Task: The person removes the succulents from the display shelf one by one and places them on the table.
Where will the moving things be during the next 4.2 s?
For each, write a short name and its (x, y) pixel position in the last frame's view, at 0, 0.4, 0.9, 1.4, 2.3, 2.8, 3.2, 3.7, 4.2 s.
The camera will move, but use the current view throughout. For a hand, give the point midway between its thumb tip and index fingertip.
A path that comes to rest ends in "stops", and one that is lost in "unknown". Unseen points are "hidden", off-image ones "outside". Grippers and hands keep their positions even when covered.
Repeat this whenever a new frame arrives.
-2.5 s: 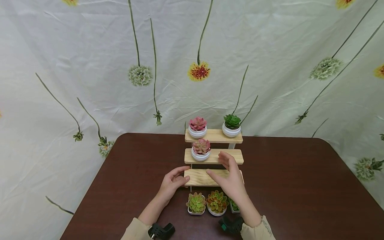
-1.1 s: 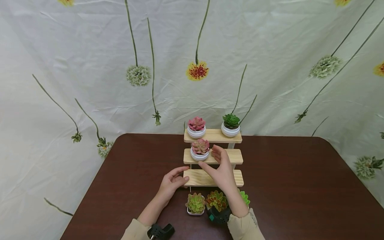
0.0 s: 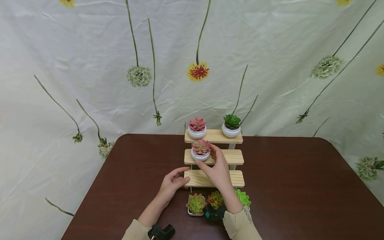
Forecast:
pale pink-green succulent in round white pot: (201, 150) (201, 149) (201, 150) (203, 152) (206, 155) (210, 160) (216, 163) (227, 168) (237, 172)
right hand: (195, 151) (196, 151) (195, 152) (195, 154) (199, 156) (202, 162) (208, 166) (218, 170) (228, 175)

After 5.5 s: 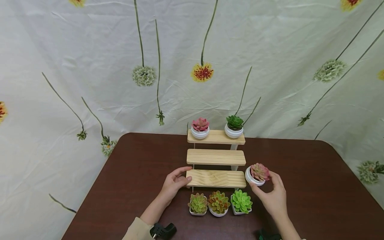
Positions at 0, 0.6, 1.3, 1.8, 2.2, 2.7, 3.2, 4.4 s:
pale pink-green succulent in round white pot: (258, 175) (258, 177) (257, 180) stops
right hand: (249, 177) (251, 179) (248, 181) (247, 182) (247, 182) (246, 182) (246, 179) (246, 167)

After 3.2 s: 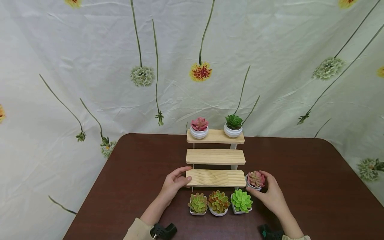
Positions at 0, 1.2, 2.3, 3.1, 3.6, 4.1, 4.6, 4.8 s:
right hand: (246, 179) (245, 166) (239, 146) (233, 134) (229, 129) (225, 127) (225, 129) (226, 130)

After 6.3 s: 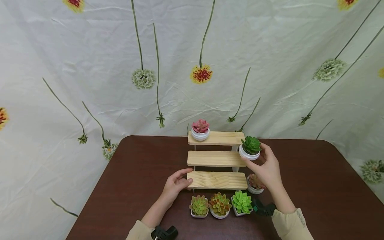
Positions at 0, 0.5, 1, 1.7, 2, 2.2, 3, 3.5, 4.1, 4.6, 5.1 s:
dark green succulent in round white pot: (250, 148) (256, 154) (263, 160) (273, 164) (276, 168) (277, 169) (278, 178) (276, 179) stops
right hand: (242, 151) (247, 157) (255, 162) (264, 165) (266, 168) (268, 170) (268, 178) (266, 180) (265, 180) (266, 180) (267, 176)

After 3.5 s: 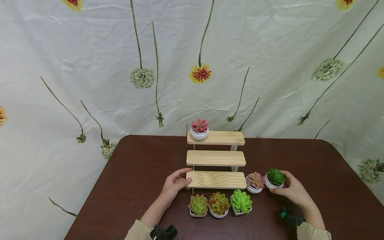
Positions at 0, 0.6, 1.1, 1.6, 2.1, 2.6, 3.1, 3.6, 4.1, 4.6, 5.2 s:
right hand: (265, 179) (264, 179) (265, 180) (266, 175) (268, 169) (265, 163) (255, 155) (246, 148) (236, 141) (229, 134) (215, 132)

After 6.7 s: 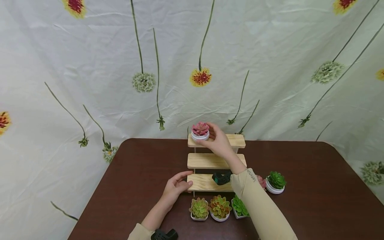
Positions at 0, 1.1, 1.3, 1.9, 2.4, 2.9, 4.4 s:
bright pink succulent in round white pot: (200, 132) (208, 131) (211, 132) (221, 139) (232, 147) (242, 157) (261, 187)
right hand: (194, 131) (201, 133) (203, 134) (213, 140) (223, 147) (234, 158) (252, 188)

